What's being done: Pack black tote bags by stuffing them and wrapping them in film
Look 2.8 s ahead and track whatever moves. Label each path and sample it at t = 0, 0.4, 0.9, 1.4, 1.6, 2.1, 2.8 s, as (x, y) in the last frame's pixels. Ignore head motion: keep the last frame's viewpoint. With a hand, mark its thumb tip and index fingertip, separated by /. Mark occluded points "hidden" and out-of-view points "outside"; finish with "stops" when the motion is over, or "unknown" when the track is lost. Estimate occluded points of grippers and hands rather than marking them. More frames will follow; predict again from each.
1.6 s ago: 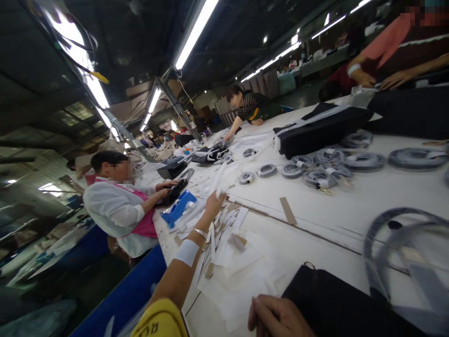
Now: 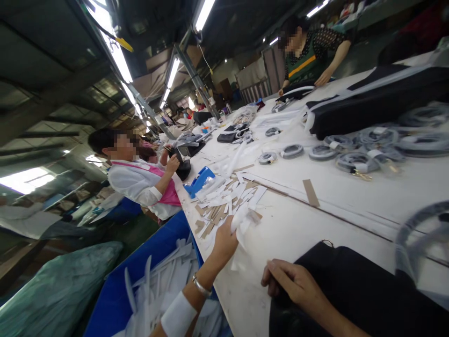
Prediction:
bunch of white wrapping film pieces: (243, 226) (265, 230) (304, 256) (298, 262) (299, 257) stops
left hand: (240, 228)/(240, 224) (259, 239)/(264, 227) (303, 292)/(302, 239) (223, 201)/(221, 197) (220, 202)/(217, 201) (216, 192)/(213, 190) (237, 188)/(235, 187)
right hand: (267, 262)/(264, 287) (276, 249)/(268, 236) (284, 242)/(276, 235) (276, 245)/(279, 255) (275, 247)/(278, 259) stops

